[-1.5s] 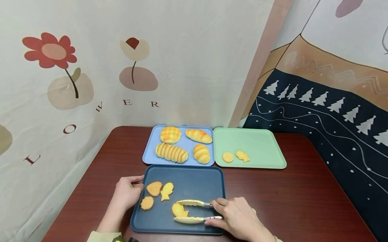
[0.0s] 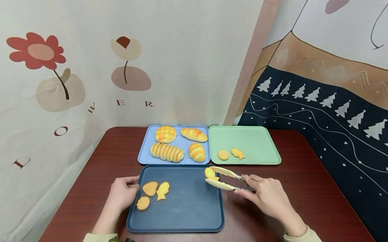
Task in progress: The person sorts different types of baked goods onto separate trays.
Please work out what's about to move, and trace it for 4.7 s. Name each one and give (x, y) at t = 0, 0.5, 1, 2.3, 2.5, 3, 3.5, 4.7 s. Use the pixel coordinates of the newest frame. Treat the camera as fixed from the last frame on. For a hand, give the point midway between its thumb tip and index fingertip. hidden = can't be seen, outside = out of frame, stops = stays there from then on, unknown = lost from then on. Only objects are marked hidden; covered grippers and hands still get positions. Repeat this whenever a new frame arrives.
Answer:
cream-tipped metal tongs: (233, 182) (242, 172) (249, 169) (266, 162) (268, 161) (269, 160) (270, 159) (260, 161)
yellow fish-shaped cookie: (210, 174) (222, 164) (230, 160) (249, 152) (251, 152) (253, 152) (253, 156) (253, 156)
right hand: (234, 186) (244, 178) (250, 174) (267, 166) (269, 166) (270, 167) (270, 165) (261, 166)

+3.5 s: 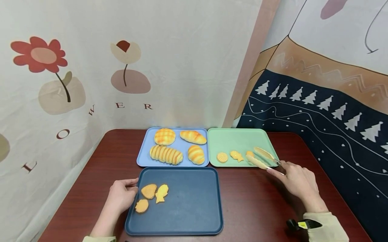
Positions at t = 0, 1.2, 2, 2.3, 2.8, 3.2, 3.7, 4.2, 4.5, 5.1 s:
cream-tipped metal tongs: (268, 161) (258, 163) (240, 170) (231, 173) (217, 180) (208, 183) (200, 187) (196, 191) (194, 191) (190, 193)
right hand: (268, 167) (260, 168) (239, 174) (230, 177) (216, 182) (207, 185) (198, 189) (193, 192) (191, 193) (187, 195)

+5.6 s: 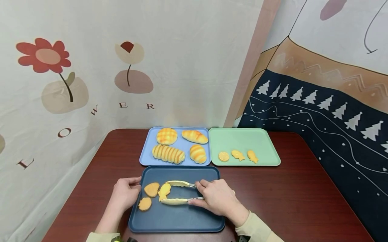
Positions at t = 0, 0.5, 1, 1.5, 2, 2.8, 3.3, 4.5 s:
cream-tipped metal tongs: (190, 193) (190, 192) (195, 190) (201, 182) (208, 171) (226, 156) (234, 151) (240, 148)
yellow fish-shaped cookie: (164, 192) (164, 192) (170, 187) (176, 178) (184, 166) (204, 149) (214, 142) (224, 141)
right hand: (188, 195) (188, 195) (194, 192) (200, 186) (209, 176) (224, 160) (233, 155) (239, 156)

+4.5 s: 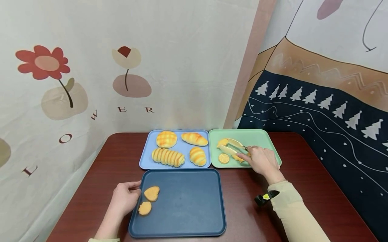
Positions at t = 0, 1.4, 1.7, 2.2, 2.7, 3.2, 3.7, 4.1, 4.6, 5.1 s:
cream-tipped metal tongs: (239, 150) (239, 149) (236, 150) (224, 155) (213, 163) (203, 173) (192, 184) (186, 188) (181, 192) (179, 193)
right hand: (239, 157) (238, 153) (234, 153) (223, 157) (212, 165) (200, 175) (189, 185) (182, 190) (176, 192) (174, 193)

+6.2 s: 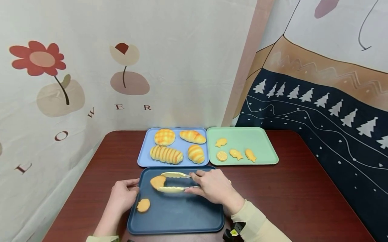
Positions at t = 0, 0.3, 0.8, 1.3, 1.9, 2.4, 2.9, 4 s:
cream-tipped metal tongs: (185, 183) (192, 178) (206, 167) (215, 164) (227, 158) (237, 156) (244, 153) (253, 150)
heart-shaped cookie: (158, 182) (165, 176) (181, 161) (190, 157) (203, 151) (214, 147) (223, 143) (234, 139)
right hand: (182, 184) (189, 180) (205, 171) (212, 166) (225, 162) (235, 159) (242, 155) (251, 151)

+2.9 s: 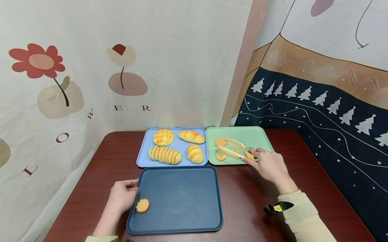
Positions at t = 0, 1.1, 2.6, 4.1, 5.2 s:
cream-tipped metal tongs: (243, 152) (251, 149) (246, 149) (197, 179) (179, 195)
heart-shaped cookie: (221, 143) (233, 139) (234, 143) stops
right hand: (241, 155) (250, 151) (245, 152) (194, 180) (175, 195)

